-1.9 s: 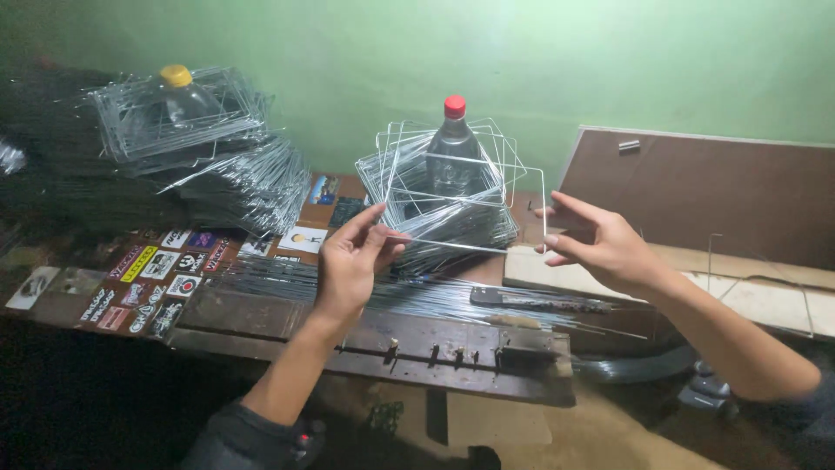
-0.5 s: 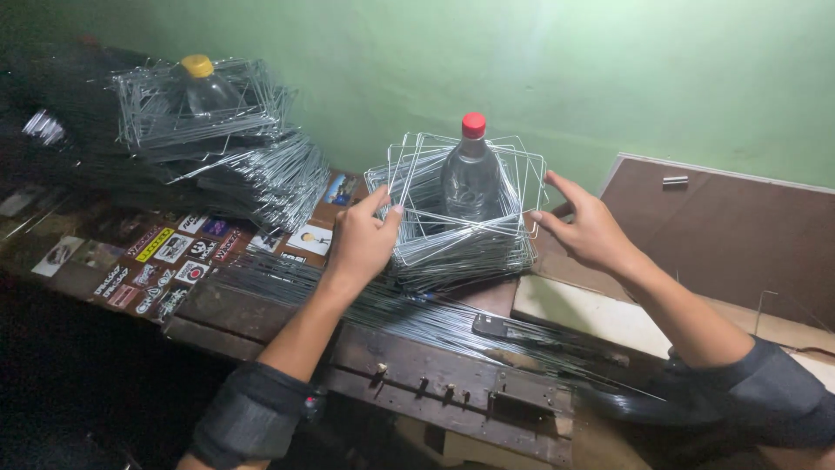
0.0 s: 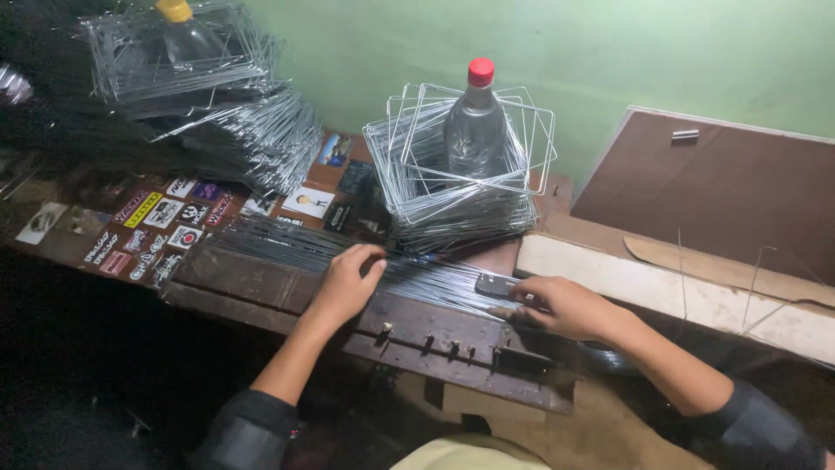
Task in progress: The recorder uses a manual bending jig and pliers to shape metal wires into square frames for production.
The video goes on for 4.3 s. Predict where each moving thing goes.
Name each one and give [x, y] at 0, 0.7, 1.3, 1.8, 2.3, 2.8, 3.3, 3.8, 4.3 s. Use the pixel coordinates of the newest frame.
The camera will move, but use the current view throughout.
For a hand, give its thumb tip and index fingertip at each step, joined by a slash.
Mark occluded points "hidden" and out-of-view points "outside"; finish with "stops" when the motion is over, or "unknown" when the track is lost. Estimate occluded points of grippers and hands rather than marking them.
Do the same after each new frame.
length of metal wire: hidden hidden hidden hidden hidden [434, 277] [542, 341] [601, 395] [570, 374]
left hand: [382, 261]/[381, 252] [366, 279]/[364, 261] [368, 281]/[366, 268] [359, 271]/[360, 265] [353, 254]/[354, 249] [332, 263]/[333, 256] [361, 290]/[363, 287] [432, 340]/[436, 335] [425, 339]/[422, 334]
right hand: [526, 312]/[513, 296] [514, 323]/[506, 312] [514, 318]/[505, 308] [515, 316]/[508, 307] [514, 315]/[506, 298] [527, 306]/[519, 293] [634, 374]/[634, 365] [570, 391]/[568, 371] [585, 381]/[582, 369]

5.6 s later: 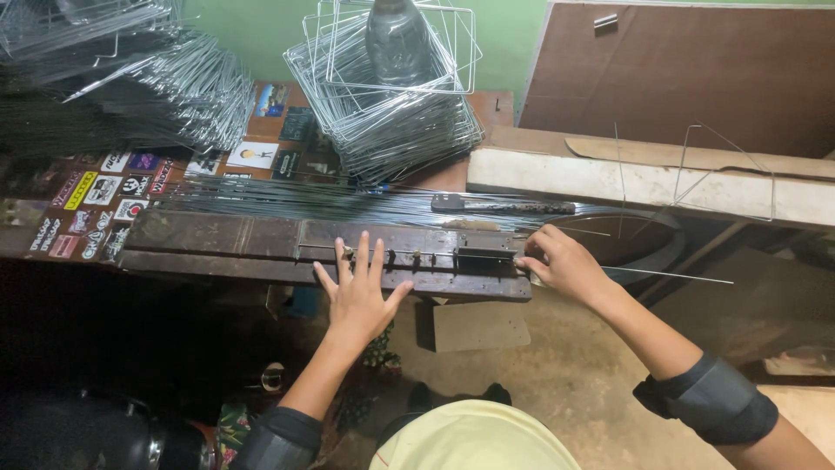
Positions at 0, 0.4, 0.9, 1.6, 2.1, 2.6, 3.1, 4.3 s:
length of metal wire: [511, 260] [511, 261] [512, 260] [502, 261] [489, 260] [486, 261] [497, 258] [480, 258]
metal bending lever tool: [502, 206] [502, 206] [502, 206] [499, 208] [493, 210] [554, 161] [581, 186] [535, 187]
right hand: [519, 262]/[531, 251] [536, 267]/[539, 247] [588, 226]/[577, 205] [511, 208]/[494, 207] [498, 213]/[496, 206] [529, 187]/[532, 171] [575, 230]/[577, 221] [544, 219]/[539, 216]

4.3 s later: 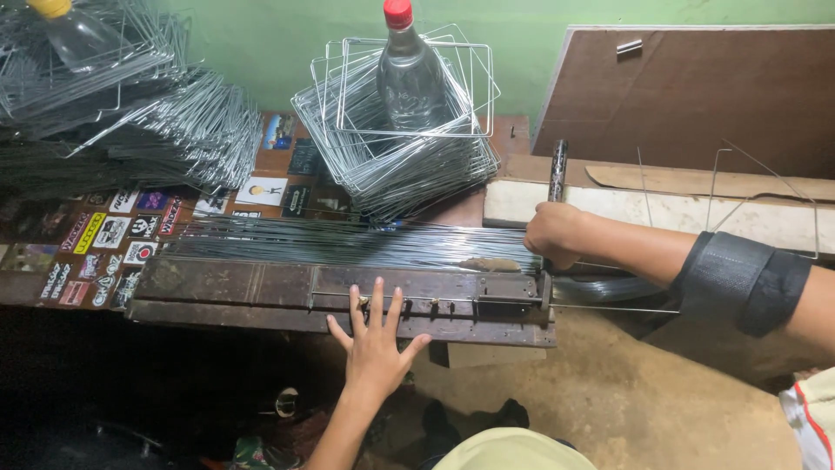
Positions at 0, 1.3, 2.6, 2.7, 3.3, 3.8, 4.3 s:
length of metal wire: [498, 303] [502, 301] [528, 308] [528, 309] [533, 312] [535, 310] [538, 325]
metal bending lever tool: [553, 222] [572, 226] [629, 316] [628, 319] [637, 319] [577, 384] [591, 383]
left hand: [427, 338]/[397, 292] [425, 336]/[396, 288] [422, 334]/[394, 285] [422, 335]/[395, 285] [422, 337]/[395, 285] [422, 340]/[395, 286] [401, 320]/[405, 283]
right hand: [564, 257]/[558, 252] [576, 257]/[568, 252] [591, 313]/[601, 312] [591, 317]/[601, 315] [597, 321]/[607, 316] [535, 377]/[548, 379] [551, 360]/[553, 356]

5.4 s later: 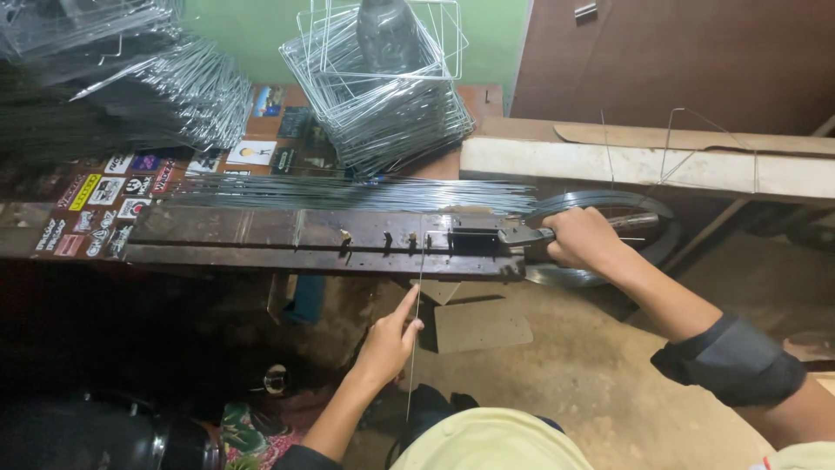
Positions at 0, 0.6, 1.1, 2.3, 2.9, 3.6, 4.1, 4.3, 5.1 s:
metal bending lever tool: [579, 230] [581, 232] [580, 227] [567, 178] [532, 169] [520, 172] [553, 182] [568, 192] [597, 241]
left hand: [419, 324]/[414, 283] [428, 267]/[423, 238] [430, 268]/[425, 235] [430, 271]/[426, 238] [428, 270]/[426, 240] stops
right hand: [559, 242]/[549, 232] [535, 240]/[549, 236] [550, 237]/[544, 228] [556, 206]/[562, 202] [538, 210]/[537, 199] [530, 203]/[525, 200] [554, 207]/[551, 206] [551, 221]/[553, 217] [562, 250]/[571, 251]

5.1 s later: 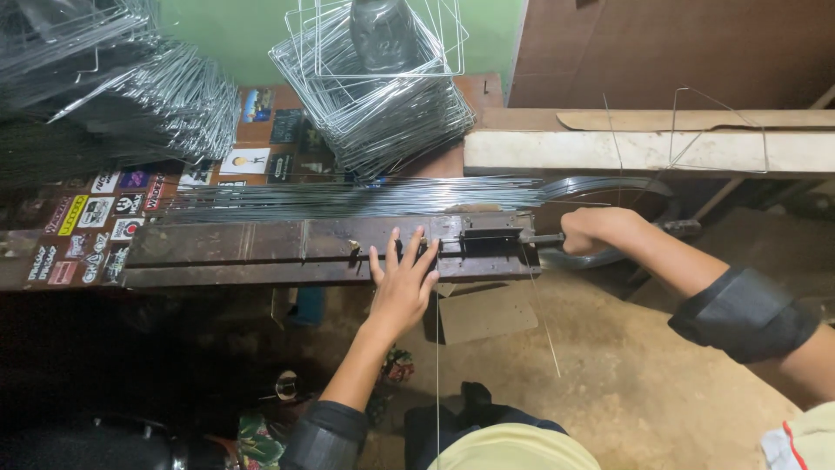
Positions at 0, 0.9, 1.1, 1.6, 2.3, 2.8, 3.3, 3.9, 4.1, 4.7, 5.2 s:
length of metal wire: [437, 273] [440, 270] [438, 271] [440, 276] [426, 277] [396, 315] [390, 328] [395, 329] [396, 327] [399, 330] [396, 335]
metal bending lever tool: [609, 234] [601, 257] [613, 252] [579, 277] [556, 284] [546, 259] [563, 247] stops
left hand: [435, 275]/[436, 242] [437, 275]/[436, 241] [436, 274]/[435, 242] [438, 279]/[436, 244] [428, 273]/[425, 242] [393, 280]/[394, 273] [388, 287]/[386, 272] [391, 289]/[390, 264] [390, 287]/[390, 261] [390, 280]/[387, 260] [399, 282]/[395, 253]
right hand: [574, 245]/[582, 244] [572, 255]/[575, 260] [572, 253]/[576, 252] [548, 281]/[557, 284] [516, 287]/[518, 290] [533, 271]/[510, 257] [546, 258]/[524, 240] [555, 254]/[533, 228] [549, 251]/[533, 229] [529, 242]/[534, 241] [543, 248]/[530, 228]

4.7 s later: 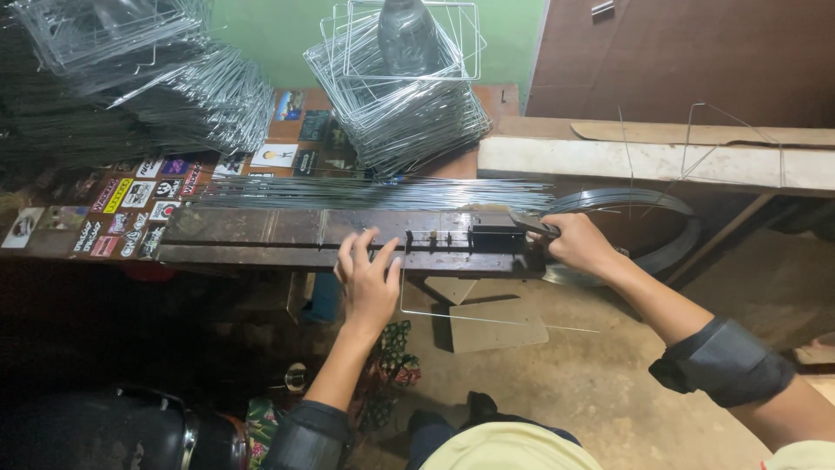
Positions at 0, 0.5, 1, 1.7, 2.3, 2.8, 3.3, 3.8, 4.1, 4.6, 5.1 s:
metal bending lever tool: [558, 235] [565, 238] [623, 198] [573, 172] [545, 169] [551, 173] [574, 181] [602, 224] [617, 247] [598, 263] [609, 265]
left hand: [398, 263]/[396, 244] [407, 267]/[404, 240] [417, 274]/[405, 241] [413, 271]/[405, 240] [414, 268]/[406, 239] [412, 268]/[405, 236] [412, 266]/[404, 236] stops
right hand: [534, 235]/[539, 235] [547, 243]/[536, 223] [591, 233]/[585, 211] [565, 211]/[571, 200] [551, 204]/[552, 195] [556, 204]/[553, 199] [566, 213]/[569, 209] [578, 242]/[587, 241] [578, 251]/[583, 255] [575, 263]/[582, 273] [574, 264]/[580, 263]

